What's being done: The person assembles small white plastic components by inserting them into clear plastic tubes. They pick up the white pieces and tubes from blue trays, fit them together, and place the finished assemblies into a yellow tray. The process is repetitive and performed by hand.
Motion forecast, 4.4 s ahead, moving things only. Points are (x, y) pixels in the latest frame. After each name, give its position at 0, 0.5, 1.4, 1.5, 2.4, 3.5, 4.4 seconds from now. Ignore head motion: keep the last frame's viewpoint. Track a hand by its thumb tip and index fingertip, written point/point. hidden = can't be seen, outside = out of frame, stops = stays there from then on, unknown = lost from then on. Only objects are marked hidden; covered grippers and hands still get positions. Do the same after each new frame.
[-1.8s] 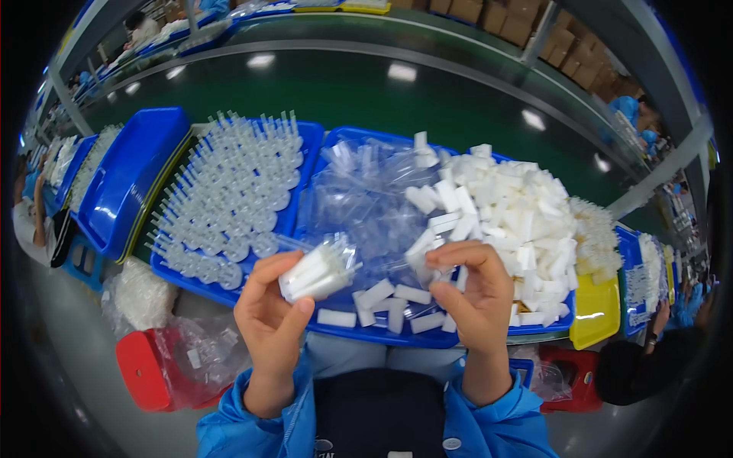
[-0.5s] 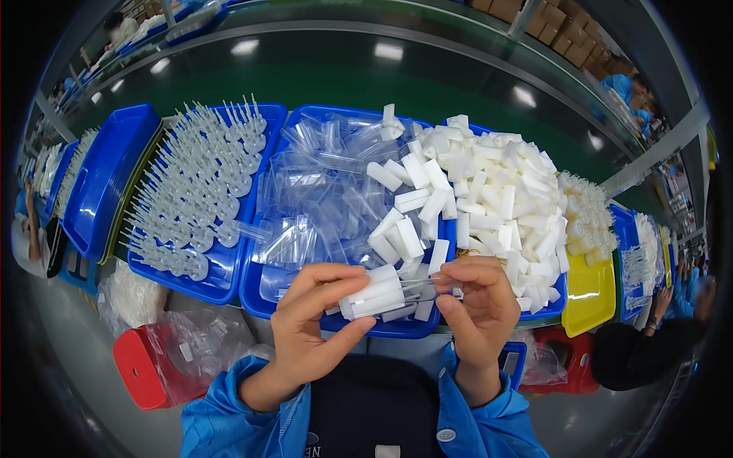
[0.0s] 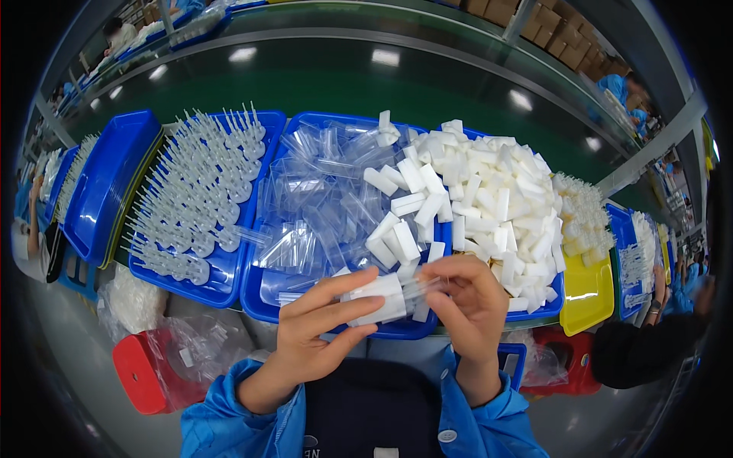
pronged holder with white foam wedges: (376, 300) (374, 289) (262, 260) (274, 266) (343, 292) (359, 297) (368, 298)
clear plastic tube: (421, 284) (407, 271) hidden hidden hidden hidden hidden
clear plastic tube: hidden hidden hidden hidden (431, 276) (410, 295) (402, 290)
left hand: (372, 331)/(378, 300) (383, 314)/(358, 273) (275, 290)/(239, 247) (281, 298)/(252, 250) (345, 320)/(331, 278) (361, 322)/(350, 283) (369, 323)/(370, 296)
right hand: (428, 299)/(440, 265) (366, 318)/(430, 249) (337, 265)/(337, 226) (336, 262)/(335, 235) (450, 279)/(450, 262) (432, 293)/(438, 274) (418, 289)/(425, 264)

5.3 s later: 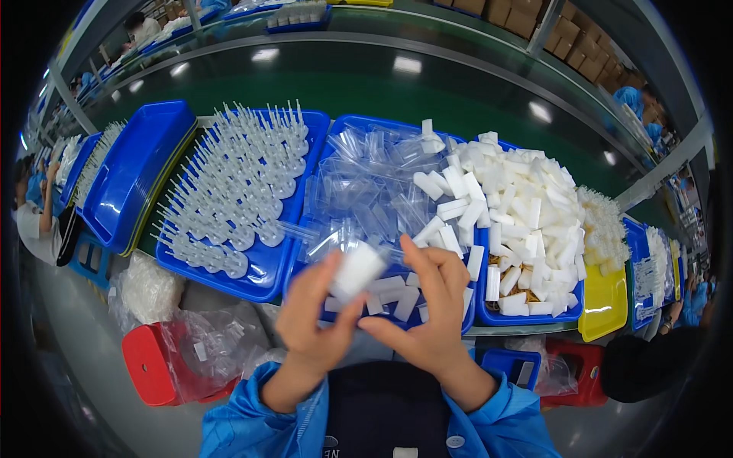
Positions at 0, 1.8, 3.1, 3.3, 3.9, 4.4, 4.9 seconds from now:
pronged holder with white foam wedges: (356, 270) (393, 294) (406, 290) (407, 291) (354, 276) (382, 289) (400, 301)
clear plastic tube: hidden (454, 284) (430, 273) (413, 285) hidden hidden hidden
left hand: (363, 294)/(329, 255) (389, 321)/(386, 281) (406, 311)/(381, 268) (407, 312)/(384, 274) (356, 305)/(337, 258) (383, 316)/(374, 278) (394, 330)/(391, 289)
right hand: (373, 309)/(402, 255) (459, 289)/(460, 270) (392, 313)/(451, 248) (387, 319)/(434, 261) (430, 305)/(426, 293) (468, 288)/(475, 272) (472, 287)/(477, 266)

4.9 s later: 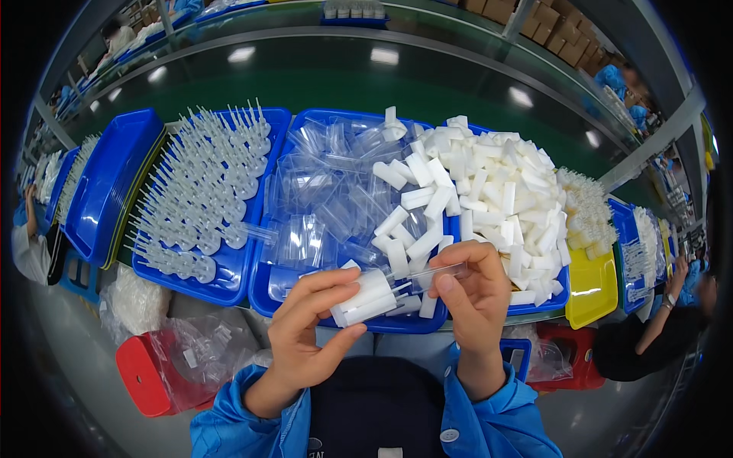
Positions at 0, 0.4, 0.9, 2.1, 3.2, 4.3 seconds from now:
pronged holder with white foam wedges: (364, 298) (367, 298) (374, 296) (402, 291) (391, 285) (413, 297)
clear plastic tube: (440, 276) (441, 279) (435, 289) (426, 268) hidden hidden
left hand: (361, 328)/(353, 287) (366, 326)/(359, 285) (369, 322)/(368, 284) (393, 313)/(372, 270) (390, 308)/(375, 264) (401, 325)/(403, 284)
right hand: (439, 281)/(444, 259) (436, 287)/(442, 265) (427, 293)/(434, 273) (377, 319)/(452, 244) (512, 291)/(509, 283) (532, 250)/(536, 232)

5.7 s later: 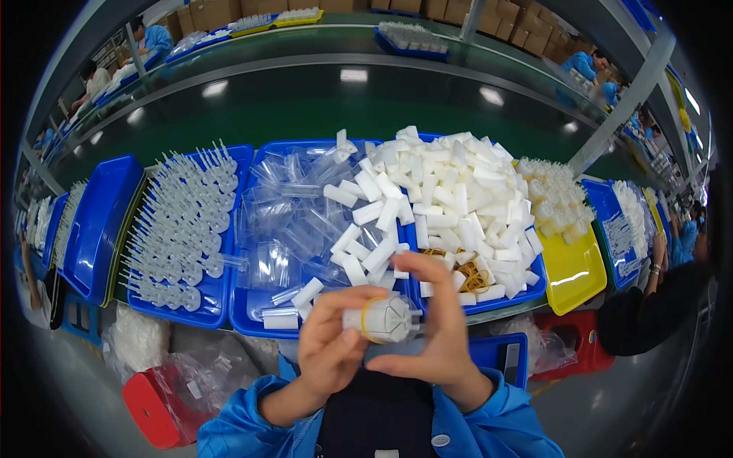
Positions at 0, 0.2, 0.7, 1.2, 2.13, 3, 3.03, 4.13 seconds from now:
pronged holder with white foam wedges: (381, 319) (402, 334) (591, 261) hidden hidden hidden hidden hidden
yellow rubber band: (365, 319) (378, 330) hidden hidden hidden hidden hidden hidden
translucent pronged plastic holder: hidden hidden hidden hidden (192, 301) (350, 306) (352, 306) (364, 319)
white foam wedge: hidden hidden hidden hidden hidden (419, 271) (421, 272) (376, 316)
left hand: (356, 333)/(365, 298) (356, 322)/(390, 289) (381, 359)/(387, 341) (254, 328)/(244, 326) (204, 315)/(183, 283) (338, 329)/(333, 282) (338, 331)/(334, 283) (370, 343)/(358, 297)
right hand: (367, 345)/(398, 276) (357, 346)/(367, 308) (579, 256)/(590, 256) (599, 245)/(602, 244) (461, 206)/(468, 191) (437, 286)/(436, 272) (438, 286)/(438, 272) (391, 329)/(391, 317)

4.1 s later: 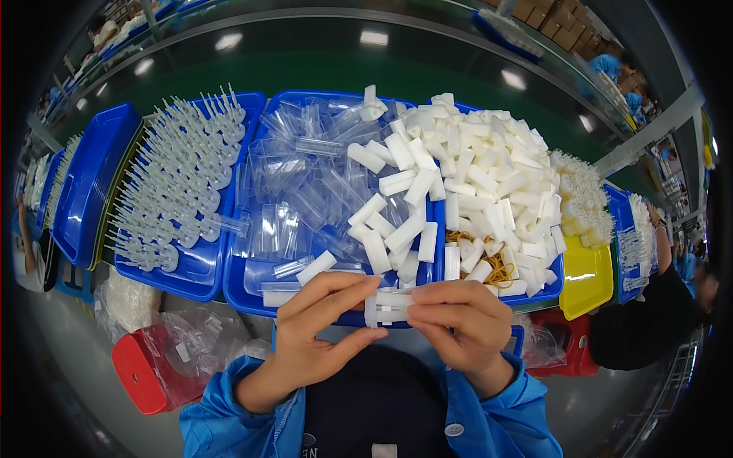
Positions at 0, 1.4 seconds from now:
translucent pronged plastic holder: (380, 307) (370, 290)
left hand: (382, 332)/(377, 281) (358, 318)/(348, 268)
right hand: (410, 321)/(414, 309) (445, 288)/(448, 262)

